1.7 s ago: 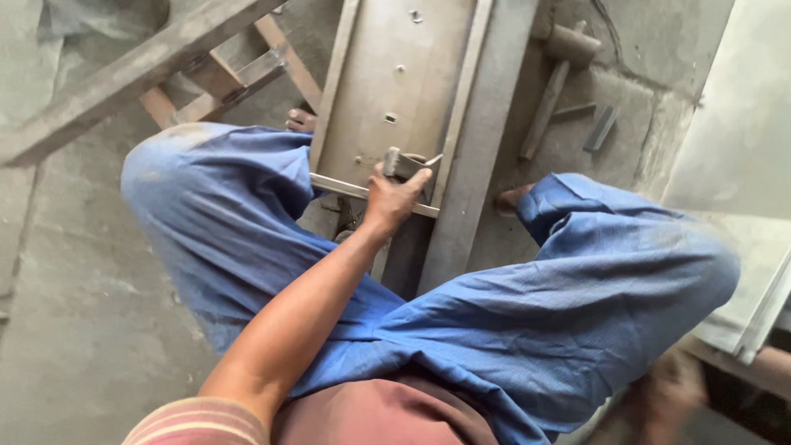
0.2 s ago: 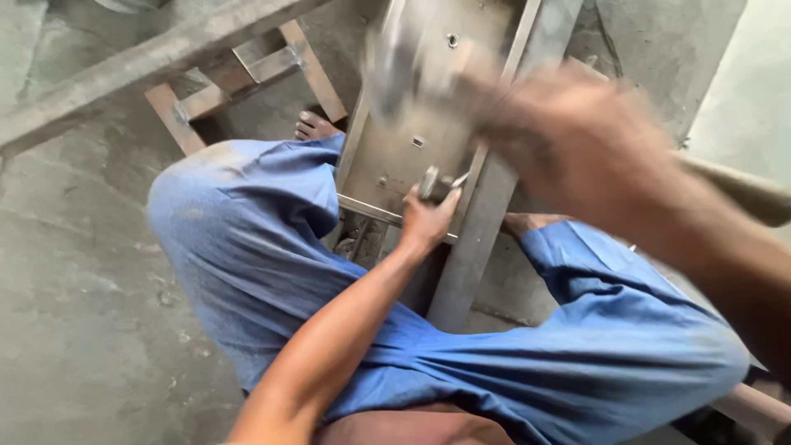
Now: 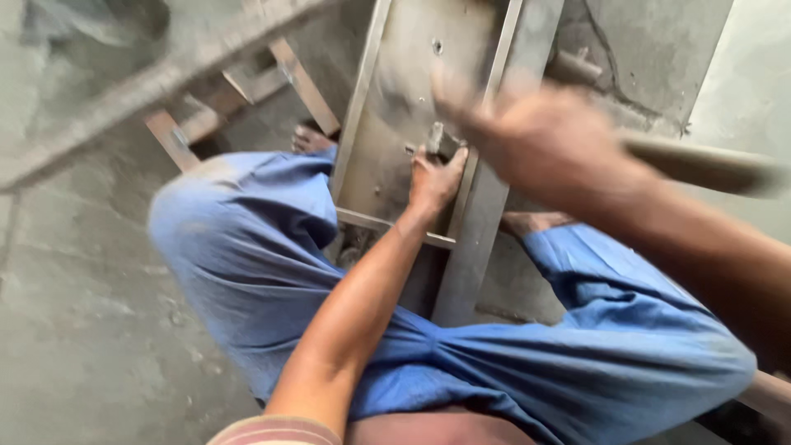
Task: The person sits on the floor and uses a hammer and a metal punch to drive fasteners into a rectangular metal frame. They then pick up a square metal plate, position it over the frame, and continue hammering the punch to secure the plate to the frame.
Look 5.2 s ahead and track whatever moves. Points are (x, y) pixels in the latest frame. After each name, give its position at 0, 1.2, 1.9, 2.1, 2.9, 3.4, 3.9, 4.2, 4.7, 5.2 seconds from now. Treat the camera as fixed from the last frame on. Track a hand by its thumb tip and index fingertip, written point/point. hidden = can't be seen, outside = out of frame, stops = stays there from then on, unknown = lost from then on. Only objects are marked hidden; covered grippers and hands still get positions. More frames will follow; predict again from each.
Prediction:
rectangular metal tray frame with holes: (420, 111) (420, 111) (426, 115) (429, 115) (418, 107) (429, 120) (432, 128) (432, 123) (433, 115) (429, 110)
ball-peen hammer with wooden handle: (569, 138) (530, 320) (514, 136) (474, 96) (430, 78) (480, 88) (433, 86) (442, 97) (572, 164) (497, 251)
left hand: (465, 144)/(448, 143) (522, 270)/(516, 259) (390, 129)/(354, 130) (390, 132)/(357, 135) (385, 123)/(352, 130) (391, 132)/(360, 139) (389, 134)/(360, 140) (391, 131)/(361, 140) (395, 124)/(358, 124) (385, 140)/(385, 126)
right hand: (477, 130)/(447, 93) (503, 299)/(497, 283) (511, 103)/(512, 94) (470, 65)/(475, 66) (424, 38)/(427, 38) (484, 49)/(490, 57) (422, 42)/(425, 46) (434, 58)/(434, 60) (549, 156)/(590, 130) (500, 229)/(510, 221)

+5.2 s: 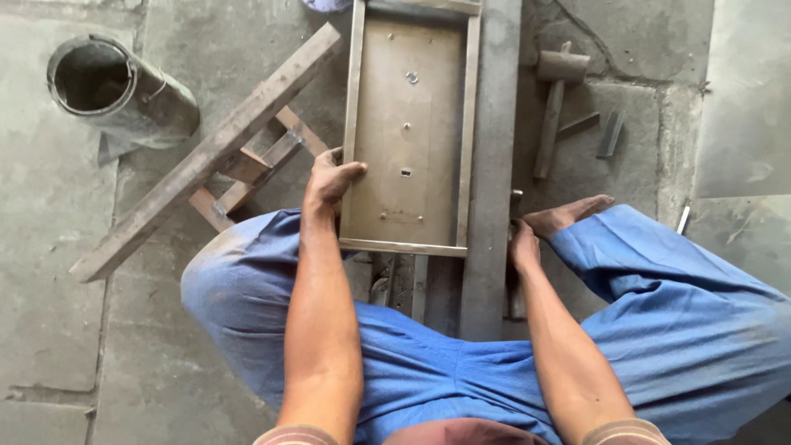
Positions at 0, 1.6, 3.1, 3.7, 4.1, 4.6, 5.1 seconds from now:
rectangular metal tray frame with holes: (409, 126) (675, 33) stops
ball-peen hammer with wooden handle: (515, 247) (502, 273) stops
square metal plate: (742, 241) (742, 241) (660, 122) (478, 106) (394, 131) (363, 152) (375, 165)
left hand: (364, 165)/(364, 152) (458, 257)/(434, 200) (534, 182)/(508, 150) (385, 148)/(406, 133) (326, 124)/(325, 112) (346, 168)/(322, 162) (359, 166)/(328, 158)

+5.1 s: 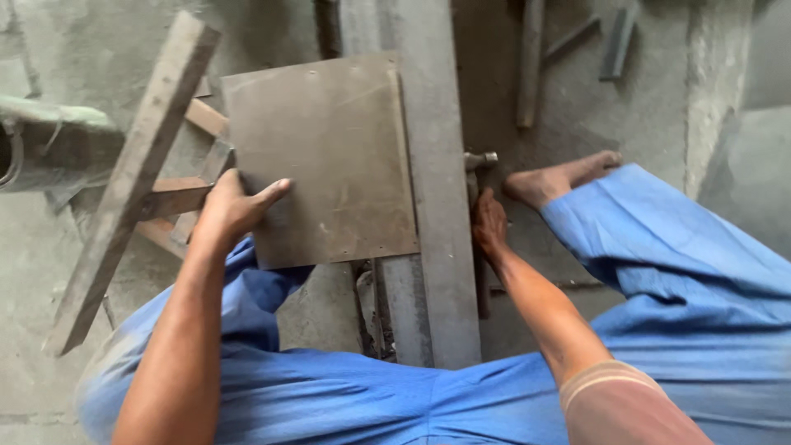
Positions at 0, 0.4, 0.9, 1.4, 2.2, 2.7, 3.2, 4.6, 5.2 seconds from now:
ball-peen hammer with wooden handle: (478, 229) (493, 245) (303, 314) (268, 276) (75, 240) (109, 295) outside outside outside
wide-bladed metal punch: hidden hidden (383, 130) (322, 104) (334, 139) (347, 159) (350, 184) (346, 334) (312, 287)
square metal plate: (321, 161) (306, 158) (306, 158) (306, 158) (306, 158) (306, 158) (306, 158) (336, 115) (645, 50)
stack of flanged square metal plates: (748, 173) (748, 173) (748, 173) (748, 173) (748, 173) (748, 173) (748, 173) (748, 173) outside
left hand: (287, 187)/(255, 179) (299, 163)/(247, 129) (399, 154)/(416, 134) (343, 111)/(323, 104) (354, 150)/(328, 126) (370, 170)/(352, 158) (374, 194)/(356, 185) (358, 302)/(367, 299) (359, 261)/(357, 257)
right hand: (469, 205)/(480, 205) (476, 207)/(481, 193) (405, 182)/(410, 129) (351, 171)/(358, 107) (211, 129)/(155, 80) (239, 202)/(208, 167) (203, 268)/(149, 216) (485, 243)/(484, 180) outside

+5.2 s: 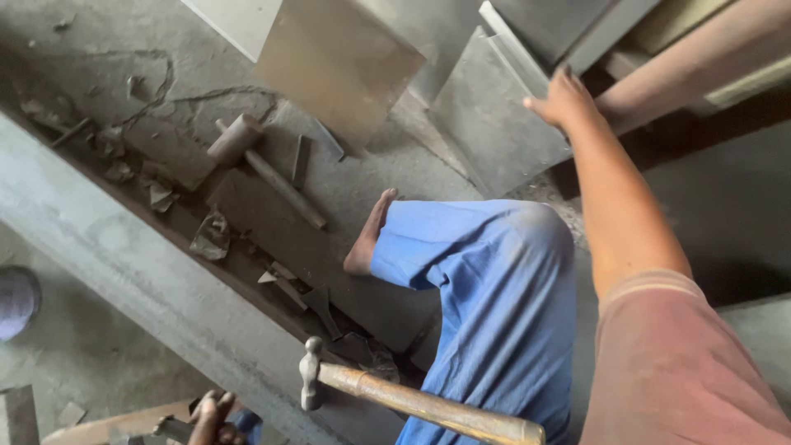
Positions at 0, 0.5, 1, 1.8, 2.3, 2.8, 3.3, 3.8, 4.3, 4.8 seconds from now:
ball-peen hammer with wooden handle: (408, 400) (408, 400) (408, 400) (408, 400) (183, 318) outside outside (97, 385) outside (52, 332)
wide-bladed metal punch: (198, 428) (201, 419) outside (143, 286) (119, 264) (124, 256) (166, 278) (186, 300) (178, 287) (136, 269)
square metal plate: (336, 68) (277, 36) stops
stack of flanged square metal plates: (507, 111) (373, 67) (57, 381) outside stops
left hand: (225, 375)/(230, 371) (176, 381)/(184, 376) outside (160, 279)/(144, 276) (146, 262)/(102, 262) (148, 260)/(109, 256) (185, 278)/(140, 273) (209, 300)/(168, 294) (203, 289)/(163, 284) (157, 269)/(120, 264)
right hand: (525, 100)/(568, 56) (462, 63)/(462, 38) (182, 245)/(167, 253) (236, 258)/(199, 248) (237, 302)/(215, 274) outside (27, 383)/(4, 383) (110, 385)/(62, 389) (49, 411)/outside (31, 384)/outside

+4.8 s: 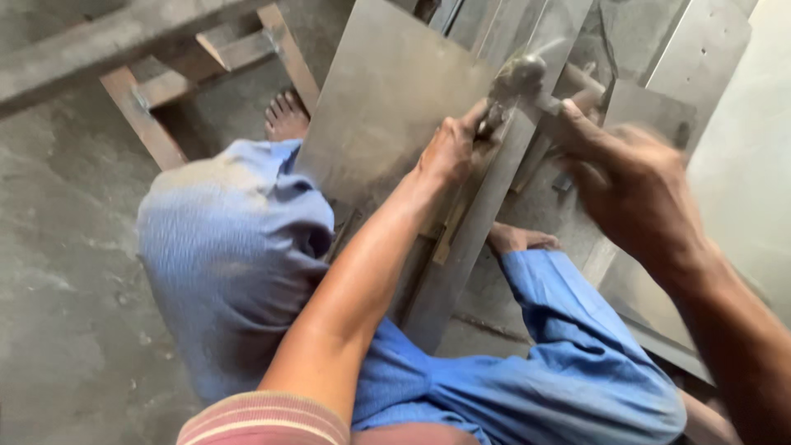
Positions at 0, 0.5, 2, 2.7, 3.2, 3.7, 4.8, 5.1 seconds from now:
ball-peen hammer with wooden handle: (581, 138) (605, 228) (490, 340) (604, 265) (705, 90) (592, 154) (705, 91) (598, 251)
wide-bladed metal punch: (492, 119) (501, 101) (455, 72) (492, 75) (503, 86) (490, 116) (500, 80) (487, 74)
stack of flanged square metal plates: (395, 124) (395, 124) (530, 155) (564, 163) stops
left hand: (497, 138)/(495, 104) (513, 143)/(492, 85) (472, 84)/(457, 62) (501, 101)/(497, 66) (501, 115)/(500, 74) (494, 140)/(492, 101) (504, 116)/(499, 70) (496, 106)/(487, 79)
right hand: (585, 155)/(588, 122) (583, 224)/(605, 177) (580, 179)/(573, 181) (594, 290)/(623, 231) (655, 90)/(691, 9) (577, 158)/(584, 117) (651, 114)/(663, 94) (566, 251)/(595, 194)

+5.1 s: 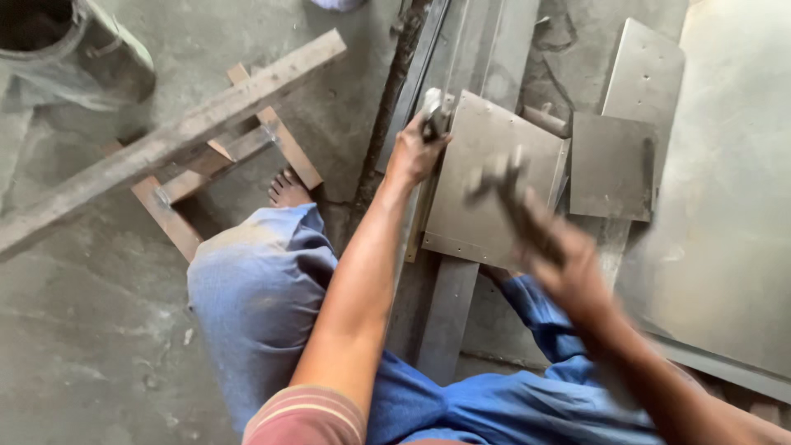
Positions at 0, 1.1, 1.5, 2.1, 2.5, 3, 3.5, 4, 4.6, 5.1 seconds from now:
ball-peen hammer with wooden handle: (544, 245) (534, 368) stops
stack of flanged square metal plates: (494, 183) (519, 196) (715, 149) (669, 193) (582, 166) (502, 140) (461, 142) (510, 144) (551, 135) (516, 136)
left hand: (449, 140)/(437, 120) (462, 193)/(431, 190) (569, 171)/(546, 120) (616, 58)/(557, 64) (549, 149)/(501, 124) (525, 192)/(495, 159) (504, 202)/(471, 174) (521, 195)/(481, 168) (516, 196)/(492, 176) (508, 188)/(495, 180)
right hand: (517, 250)/(526, 197) (479, 317)/(490, 307) (637, 224)/(729, 196) (619, 199)/(610, 202) (545, 197)/(565, 154) (496, 179)/(500, 155) (472, 185)/(474, 181) (561, 186)/(564, 157) (572, 163)/(555, 169) (603, 164)/(550, 165)

